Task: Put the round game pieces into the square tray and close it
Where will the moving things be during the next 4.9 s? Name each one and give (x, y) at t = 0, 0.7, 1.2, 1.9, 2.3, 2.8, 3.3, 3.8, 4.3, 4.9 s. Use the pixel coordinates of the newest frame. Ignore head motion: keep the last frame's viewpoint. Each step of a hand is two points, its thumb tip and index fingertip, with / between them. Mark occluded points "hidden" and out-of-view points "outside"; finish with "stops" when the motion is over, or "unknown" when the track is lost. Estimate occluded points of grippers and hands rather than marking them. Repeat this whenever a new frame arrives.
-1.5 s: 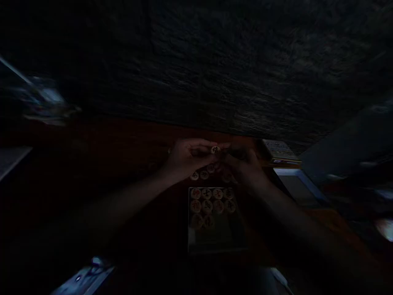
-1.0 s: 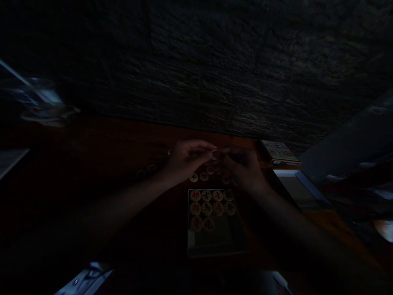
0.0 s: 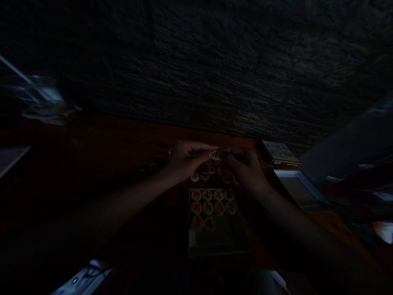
left hand: (218, 154)/(220, 149) (217, 158)/(219, 146) (218, 156)/(222, 150) (221, 156)/(221, 146) (218, 153)/(221, 148) (220, 155)/(221, 150) (223, 164)/(224, 152) (220, 154)/(220, 145) (220, 160)/(223, 151) (221, 159)/(224, 152)
right hand: (215, 151)/(214, 159) (214, 157)/(213, 153) (214, 154)/(214, 159) (217, 150)/(215, 156) (213, 159)/(215, 155) (215, 152)/(215, 159) (213, 156)/(216, 159) (213, 157)/(213, 154) (214, 154)/(216, 159) (214, 152)/(216, 161)

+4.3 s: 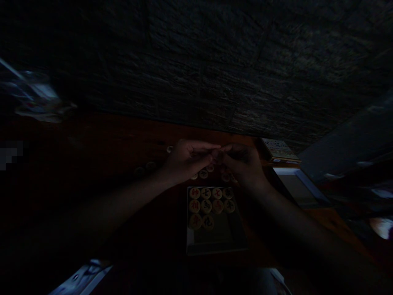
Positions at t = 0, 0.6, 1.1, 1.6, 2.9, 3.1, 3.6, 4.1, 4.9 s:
left hand: (219, 157)/(222, 149) (220, 156)/(222, 150) (217, 149)/(218, 141) (218, 148)/(216, 145) (222, 150)/(218, 160) (222, 149)/(218, 160) (222, 152)/(218, 158) (224, 156)/(221, 155) (219, 149)/(218, 141)
right hand: (213, 152)/(215, 157) (212, 149)/(215, 159) (215, 148)/(209, 150) (213, 156)/(214, 144) (213, 160)/(211, 143) (213, 161)/(210, 144) (213, 161)/(210, 144) (213, 161)/(211, 146) (217, 153)/(216, 140)

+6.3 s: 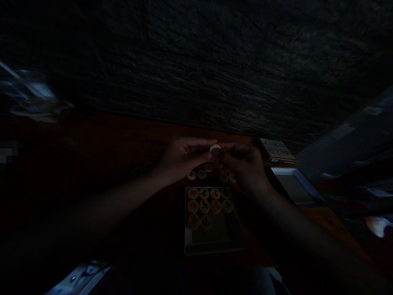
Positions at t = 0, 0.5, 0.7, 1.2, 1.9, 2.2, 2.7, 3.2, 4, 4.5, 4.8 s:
left hand: (218, 156)/(218, 141) (220, 160)/(223, 148) (219, 153)/(219, 144) (217, 150)/(216, 147) (211, 144)/(209, 140) (212, 148)/(210, 139) (216, 149)/(217, 146) (214, 147)/(211, 153) (207, 145)/(210, 153) stops
right hand: (213, 151)/(213, 149) (210, 153)/(215, 156) (213, 147)/(212, 154) (208, 156)/(214, 153) (212, 156)/(209, 148) (212, 156)/(213, 144) (217, 152)/(210, 147) (211, 162)/(208, 153) (232, 232)/(212, 218) (221, 225)/(209, 228) (221, 223)/(210, 227)

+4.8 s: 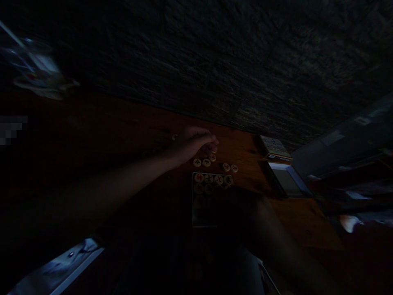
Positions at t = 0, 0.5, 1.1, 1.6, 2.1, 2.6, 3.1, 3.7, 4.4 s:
round wooden game piece with red character: hidden hidden hidden (187, 138) (187, 138) (187, 138) (186, 137) (200, 138) (200, 137)
left hand: (216, 137)/(217, 144) (215, 136)/(217, 144) (214, 134)/(216, 143) (179, 97)/(182, 105) (150, 63)/(160, 70) (180, 136)/(185, 135) (189, 142)/(189, 140) (203, 142)/(203, 136) (206, 137)/(202, 134)
right hand: (222, 205)/(213, 208) (224, 208)/(211, 206) (225, 208)/(210, 207) (247, 166)/(239, 166) (224, 126)/(217, 126) (221, 136)/(215, 133) (219, 136)/(213, 134) (200, 136)/(199, 140) (200, 134)/(197, 141)

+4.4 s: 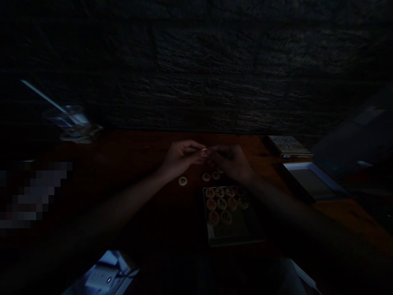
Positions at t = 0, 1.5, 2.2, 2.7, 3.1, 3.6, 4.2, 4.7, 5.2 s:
left hand: (209, 152)/(206, 150) (210, 159)/(209, 149) (210, 156)/(209, 148) (214, 161)/(211, 152) (207, 149)/(208, 145) (213, 162)/(210, 154) (208, 150)/(208, 144) (206, 149)/(208, 144) (209, 151)/(208, 159)
right hand: (203, 151)/(202, 157) (203, 152)/(203, 155) (203, 153)/(204, 155) (203, 152)/(208, 159) (203, 155)/(202, 154) (200, 155)/(208, 160) (204, 157)/(203, 154) stops

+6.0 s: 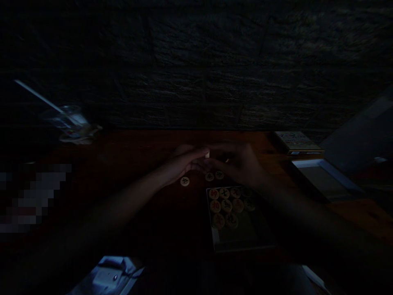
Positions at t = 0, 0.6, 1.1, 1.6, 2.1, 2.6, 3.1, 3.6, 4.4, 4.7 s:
left hand: (210, 149)/(210, 158) (213, 152)/(210, 159) (213, 152)/(210, 159) (213, 153)/(211, 158) (211, 152)/(210, 158) (210, 150)/(210, 151) (213, 158)/(211, 147) (211, 155)/(210, 145) (214, 157)/(214, 146) (210, 149)/(210, 145)
right hand: (205, 162)/(201, 150) (206, 161)/(201, 149) (207, 160)/(202, 148) (207, 161)/(202, 149) (207, 160)/(202, 146) (208, 158)/(204, 147) (206, 152)/(207, 153) (208, 152)/(206, 148) (208, 150)/(207, 155) (207, 155)/(206, 151)

